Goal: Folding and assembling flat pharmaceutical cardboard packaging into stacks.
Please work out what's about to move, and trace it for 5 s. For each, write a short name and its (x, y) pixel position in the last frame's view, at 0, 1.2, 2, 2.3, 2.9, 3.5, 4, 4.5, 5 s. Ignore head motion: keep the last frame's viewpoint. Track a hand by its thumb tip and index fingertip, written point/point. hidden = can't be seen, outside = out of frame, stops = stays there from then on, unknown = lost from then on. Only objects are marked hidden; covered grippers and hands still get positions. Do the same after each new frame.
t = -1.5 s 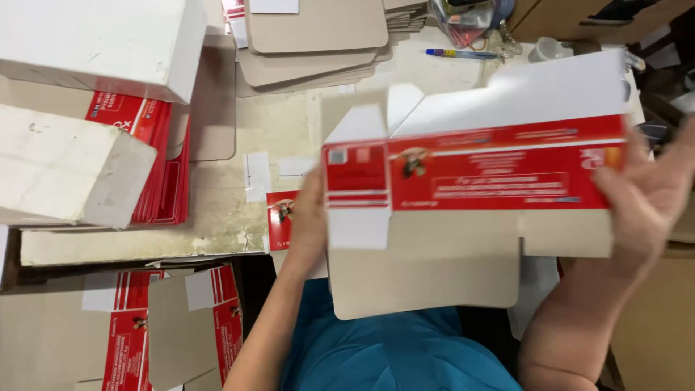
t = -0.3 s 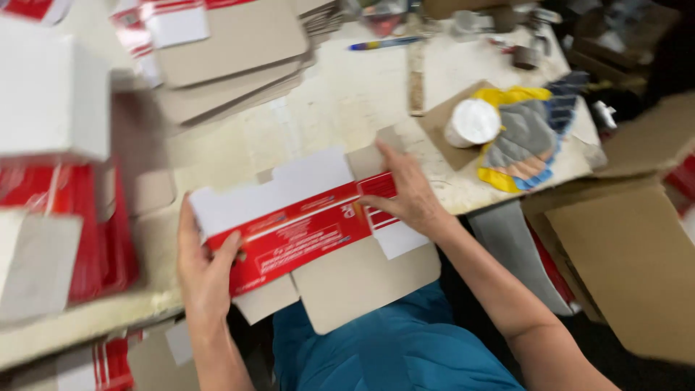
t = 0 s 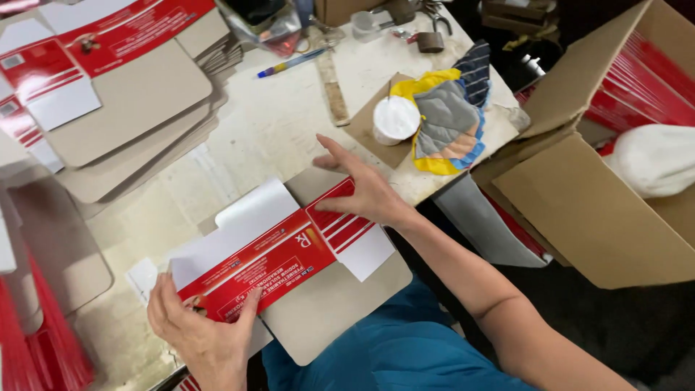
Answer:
red and white flat carton: (291, 266) (293, 266) (285, 269) (286, 275) (265, 277) (279, 299) (290, 286) (283, 287) (279, 282)
left hand: (258, 294)/(168, 277) (254, 293)/(186, 274) (256, 290)/(193, 282) (256, 288)/(203, 292) (220, 239)/(196, 188) (283, 289)/(276, 294) (278, 256)/(268, 255) (255, 263)/(226, 238) (285, 274)/(245, 248)
right hand: (320, 210)/(321, 139) (416, 137)/(391, 120) (348, 165)/(326, 166) (228, 251)/(190, 258) (315, 196)/(329, 137) (277, 255)/(210, 193) (284, 229)/(225, 174) (300, 194)/(275, 165) (337, 205)/(307, 180)

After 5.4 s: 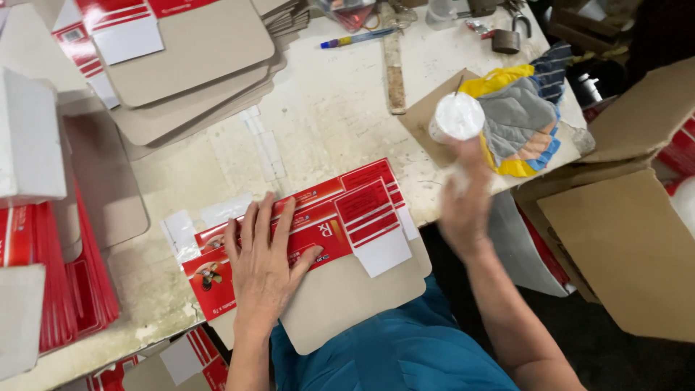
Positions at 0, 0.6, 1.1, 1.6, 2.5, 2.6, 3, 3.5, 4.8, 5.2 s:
red and white flat carton: (324, 261) (158, 315) stops
red and white flat carton: (179, 43) (179, 43) (170, 6) (287, 235) (305, 253) (299, 256) (307, 250) (316, 244) (320, 244) (297, 254)
left hand: (321, 249)/(288, 203) (334, 238)/(294, 186) (334, 236)/(291, 186) (285, 237)/(265, 214) (197, 251)/(210, 210) (164, 261)/(208, 223) (221, 257)/(186, 222) (289, 264)/(216, 232) (288, 254)/(233, 251) (288, 258)/(236, 235)
right hand: (450, 176)/(467, 145) (261, 117)/(240, 23) (230, 70)/(176, 42) (365, 165)/(391, 95) (355, 201)/(379, 124) (346, 201)/(383, 125) (346, 203)/(366, 137) (440, 149)/(438, 111) (256, 221)/(213, 218) (350, 189)/(349, 154)

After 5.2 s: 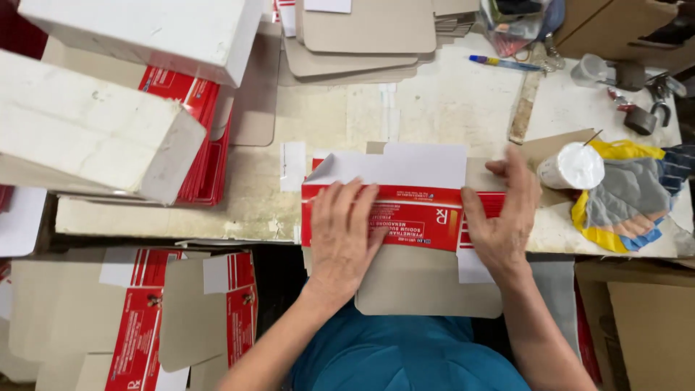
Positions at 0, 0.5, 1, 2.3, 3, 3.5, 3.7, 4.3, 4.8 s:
red and white flat carton: (402, 223) (429, 234) (440, 243) (406, 233) (406, 233) (406, 233) (406, 233) (406, 233) hidden
red and white flat carton: (367, 24) (367, 24) (367, 24) (367, 24) (387, 10) (401, 195) (393, 203) (493, 209) (442, 218)
left hand: (386, 224)/(363, 184) (433, 175)/(435, 152) (464, 226)/(447, 228) (423, 204)/(398, 151) (422, 201)/(396, 153) (409, 196)/(386, 156) (391, 173)/(372, 134) (367, 162)/(350, 120) (321, 169)/(348, 147)
right hand: (466, 188)/(493, 154) (473, 221)/(517, 145) (423, 191)/(397, 115) (383, 68)/outside (391, 83)/(374, 14) (470, 229)/(459, 187) (486, 177)/(542, 122) (655, 158)/outside (541, 165)/(572, 126)

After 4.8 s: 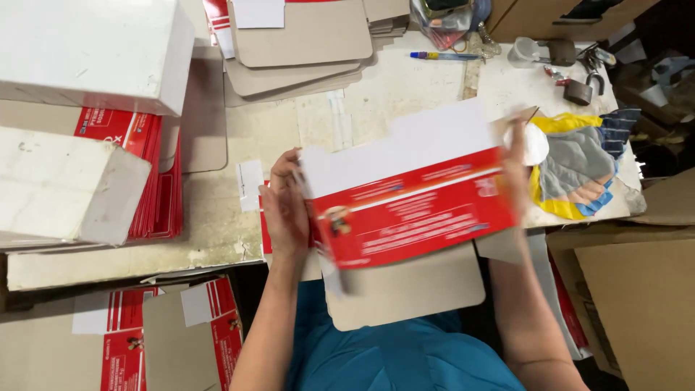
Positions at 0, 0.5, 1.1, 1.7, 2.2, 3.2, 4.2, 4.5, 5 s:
red and white flat carton: (402, 217) (382, 231) (373, 219) (374, 225) (377, 221) (381, 222) (384, 231) (407, 234) (382, 234)
left hand: (275, 189)/(302, 162) (274, 206)/(285, 199) (290, 195)/(246, 143) (342, 232)/(291, 184) (344, 229)/(296, 180) (356, 224)/(305, 201) (396, 227)/(379, 224) (423, 216)/(408, 219) (354, 199)/(344, 193)
right hand: (487, 152)/(511, 110) (466, 184)/(488, 130) (406, 198)/(445, 145) (507, 157)/(509, 126) (505, 160)/(502, 133) (334, 192)/(302, 172) (405, 210)/(392, 119) (381, 183)/(343, 131) (440, 156)/(448, 114)

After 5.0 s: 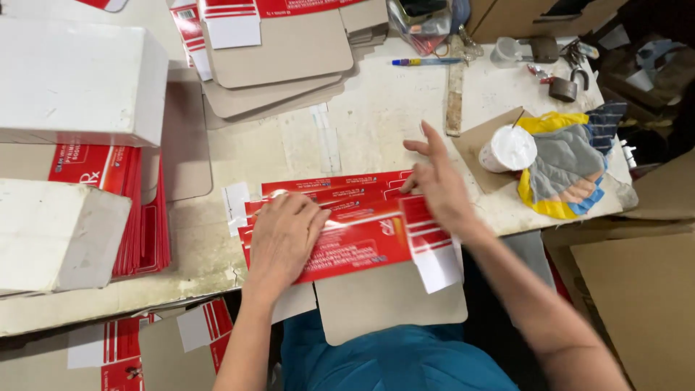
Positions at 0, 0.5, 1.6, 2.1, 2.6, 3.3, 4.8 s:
red and white flat carton: (364, 255) (257, 245) stops
red and white flat carton: (282, 38) (282, 38) (355, 206) (418, 239) (330, 250) (362, 236) (356, 235)
left hand: (333, 222)/(322, 216) (372, 222)/(332, 168) (279, 226)/(261, 197) (286, 211)/(283, 180) (199, 236)/(247, 212) (327, 254)/(262, 211) (333, 245)/(274, 216)
right hand: (418, 172)/(423, 128) (306, 86)/(301, 5) (452, 165)/(488, 101) (541, 207)/(586, 91) (383, 211)/(437, 144) (408, 192)/(441, 131) (414, 177)/(395, 164)

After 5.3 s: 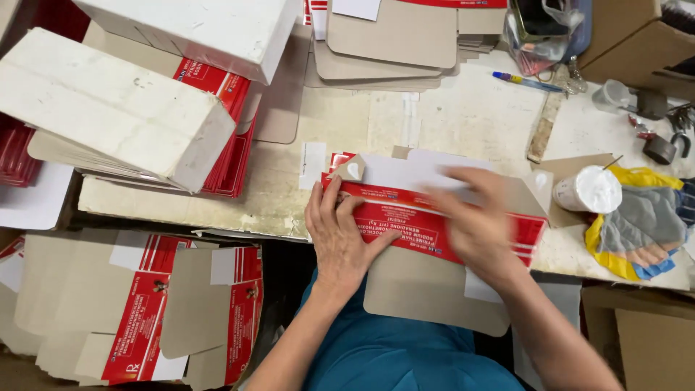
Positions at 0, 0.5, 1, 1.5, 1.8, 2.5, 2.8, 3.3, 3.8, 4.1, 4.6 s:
red and white flat carton: (429, 237) (441, 239) (464, 249) (460, 246) (421, 247) (417, 239) (417, 239) (417, 239) hidden hidden hidden
red and white flat carton: (393, 28) (393, 28) (393, 28) (393, 28) (393, 28) (410, 14) (422, 161) (464, 231) (462, 229) (406, 229) (415, 223)
left hand: (399, 236)/(358, 199) (446, 183)/(460, 150) (485, 249)/(463, 250) (477, 230)/(460, 225) (408, 204)/(403, 179) (442, 228)/(426, 166) (434, 221)/(414, 170) (366, 177)/(368, 167) (356, 176)/(365, 138) (311, 183)/(331, 170) (355, 193)/(353, 153)
right hand: (455, 204)/(436, 186) (538, 215)/(624, 179) (460, 211)/(452, 120) (509, 198)/(499, 128) (481, 182)/(503, 142) (410, 85)/(395, 32) (464, 222)/(428, 187) (597, 197)/(683, 129) (574, 216)/(621, 153) (487, 207)/(553, 156) (461, 204)/(512, 162)

